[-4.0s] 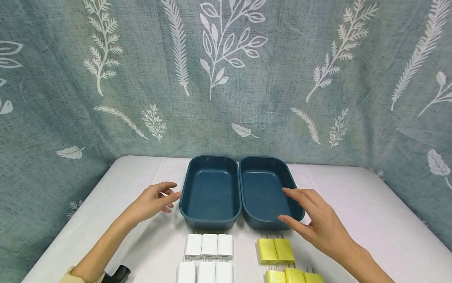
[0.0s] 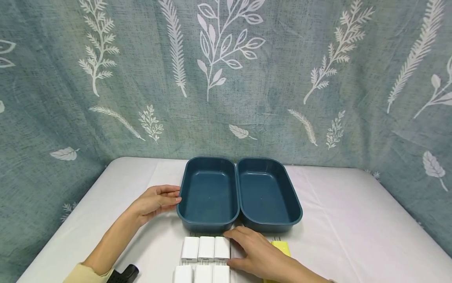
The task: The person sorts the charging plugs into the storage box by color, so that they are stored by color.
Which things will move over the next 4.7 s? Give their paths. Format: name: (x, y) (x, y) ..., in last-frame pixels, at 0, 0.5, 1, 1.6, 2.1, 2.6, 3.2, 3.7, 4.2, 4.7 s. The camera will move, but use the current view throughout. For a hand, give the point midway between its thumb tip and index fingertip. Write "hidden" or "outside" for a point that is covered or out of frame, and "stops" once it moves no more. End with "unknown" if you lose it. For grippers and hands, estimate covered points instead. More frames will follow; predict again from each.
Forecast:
white charging plug: (222, 248) (228, 246) (232, 246) (232, 240) (232, 219) (216, 200) (200, 201) (197, 201) (195, 201) (196, 209)
right hand: (229, 245) (234, 243) (239, 242) (239, 237) (239, 217) (224, 199) (209, 199) (206, 199) stops

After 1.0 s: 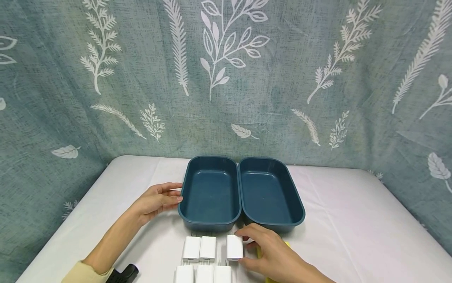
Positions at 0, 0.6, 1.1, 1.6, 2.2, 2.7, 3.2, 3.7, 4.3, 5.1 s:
white charging plug: (234, 248) (234, 241) (234, 220) (218, 201) (202, 201) (199, 201) (197, 201) (197, 209) stops
right hand: (242, 243) (241, 238) (242, 218) (227, 200) (211, 199) (207, 199) (206, 199) (205, 198) (209, 192) (226, 232)

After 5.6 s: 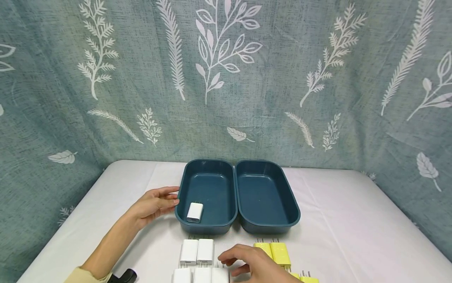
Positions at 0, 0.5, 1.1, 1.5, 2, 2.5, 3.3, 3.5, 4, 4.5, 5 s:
white charging plug: (220, 277) (220, 277) (219, 277) (221, 275) (223, 269) (227, 236) (223, 192) (218, 186) (207, 182) (201, 185) (197, 191)
right hand: (229, 266) (228, 273) (226, 274) (229, 272) (231, 262) (235, 234) (232, 190) (227, 185) (216, 181) (209, 182) (206, 186)

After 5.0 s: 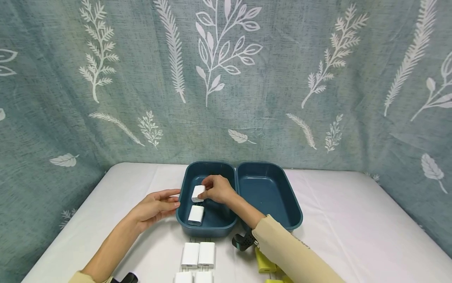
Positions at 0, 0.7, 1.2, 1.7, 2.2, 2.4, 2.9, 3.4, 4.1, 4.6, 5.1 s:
white charging plug: (207, 254) (207, 254) (207, 254) (207, 254) (207, 254) (207, 254) (207, 254) (206, 255) (208, 252) (209, 242) (214, 219)
right hand: (207, 189) (208, 182) (208, 189) (209, 220) (216, 250) (216, 253) (214, 255) (212, 253) (213, 251) (216, 242) (221, 219)

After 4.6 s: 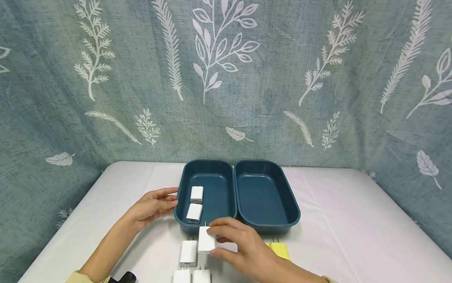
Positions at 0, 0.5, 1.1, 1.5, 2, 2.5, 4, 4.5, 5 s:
white charging plug: (207, 240) (212, 217) (210, 194) (207, 185) (207, 178) (206, 176) (203, 180) stops
right hand: (214, 239) (219, 216) (219, 193) (215, 184) (214, 176) (213, 173) (209, 172) (213, 174) (218, 192)

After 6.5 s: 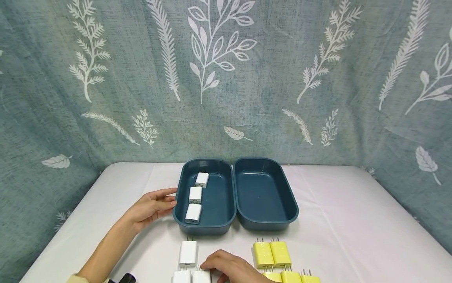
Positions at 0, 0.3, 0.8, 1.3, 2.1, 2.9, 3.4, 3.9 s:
white charging plug: (201, 278) (201, 278) (201, 278) (205, 279) (213, 274) (220, 249) (221, 212) (217, 202)
right hand: (210, 273) (210, 274) (209, 274) (213, 273) (222, 267) (228, 244) (229, 211) (224, 200)

